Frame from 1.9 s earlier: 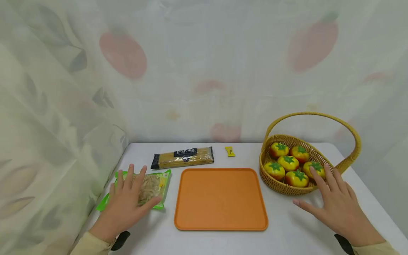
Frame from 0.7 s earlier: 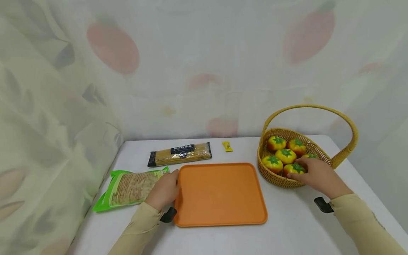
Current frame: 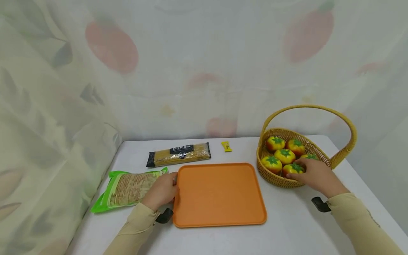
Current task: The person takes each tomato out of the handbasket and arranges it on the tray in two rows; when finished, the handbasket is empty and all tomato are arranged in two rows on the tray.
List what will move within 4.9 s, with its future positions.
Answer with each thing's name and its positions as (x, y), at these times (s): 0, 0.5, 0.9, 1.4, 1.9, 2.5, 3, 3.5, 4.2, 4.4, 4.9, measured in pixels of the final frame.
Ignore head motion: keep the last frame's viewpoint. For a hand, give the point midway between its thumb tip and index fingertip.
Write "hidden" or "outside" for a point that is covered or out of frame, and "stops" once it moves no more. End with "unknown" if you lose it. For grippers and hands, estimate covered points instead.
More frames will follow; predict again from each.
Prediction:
yellow-red tomato: (293, 171) (297, 164) (267, 159) (221, 163) (198, 172) (194, 175) stops
right hand: (288, 170) (291, 162) (262, 159) (215, 164) (191, 173) (188, 175) (187, 176) (186, 175) (187, 174) (191, 172) (257, 163)

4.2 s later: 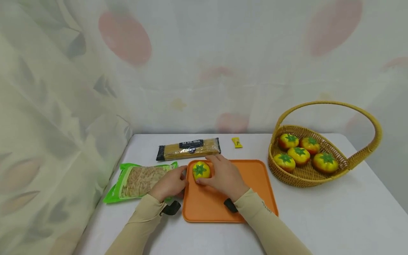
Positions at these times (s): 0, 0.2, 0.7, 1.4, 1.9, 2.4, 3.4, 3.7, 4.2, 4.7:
yellow-red tomato: (325, 163) (325, 163) (325, 163) (323, 161) (321, 161) (324, 159) (252, 160) (238, 165) (229, 173) (228, 173)
right hand: (197, 170) (201, 168) (270, 161) (316, 159) (317, 158) (320, 158) (244, 159) (229, 166) (221, 172) (219, 172)

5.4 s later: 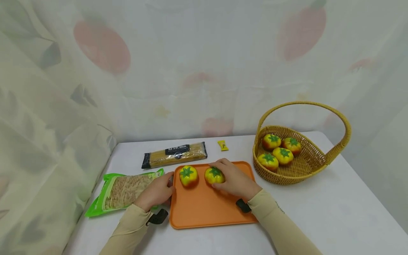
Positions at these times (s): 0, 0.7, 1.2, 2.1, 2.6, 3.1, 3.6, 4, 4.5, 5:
yellow-red tomato: (283, 156) (283, 156) (283, 156) (283, 156) (283, 155) (283, 154) (287, 149) (271, 150) (244, 163) (237, 171)
right hand: (206, 176) (205, 175) (208, 173) (280, 153) (278, 155) (278, 155) (282, 150) (268, 151) (239, 165) (232, 173)

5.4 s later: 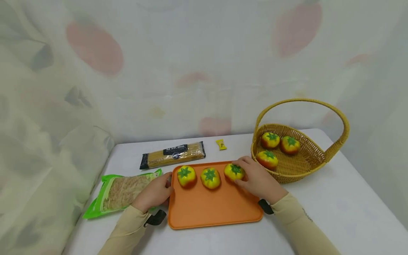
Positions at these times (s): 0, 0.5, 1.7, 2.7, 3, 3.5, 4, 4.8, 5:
yellow-red tomato: (267, 159) (267, 159) (267, 159) (268, 158) (268, 158) (267, 158) (270, 153) (237, 165) (220, 174)
right hand: (229, 174) (230, 174) (235, 167) (263, 156) (262, 156) (262, 157) (265, 153) (231, 166) (212, 175)

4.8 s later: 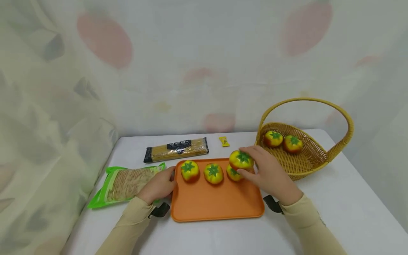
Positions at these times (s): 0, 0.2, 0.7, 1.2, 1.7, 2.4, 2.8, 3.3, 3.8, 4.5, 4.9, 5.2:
yellow-red tomato: (241, 161) (224, 169) (195, 189) (189, 195) stops
right hand: (235, 162) (216, 171) (186, 191) (181, 198) (179, 201) (180, 198) (183, 193) (195, 184) (257, 160) (286, 143) (288, 141) (289, 141)

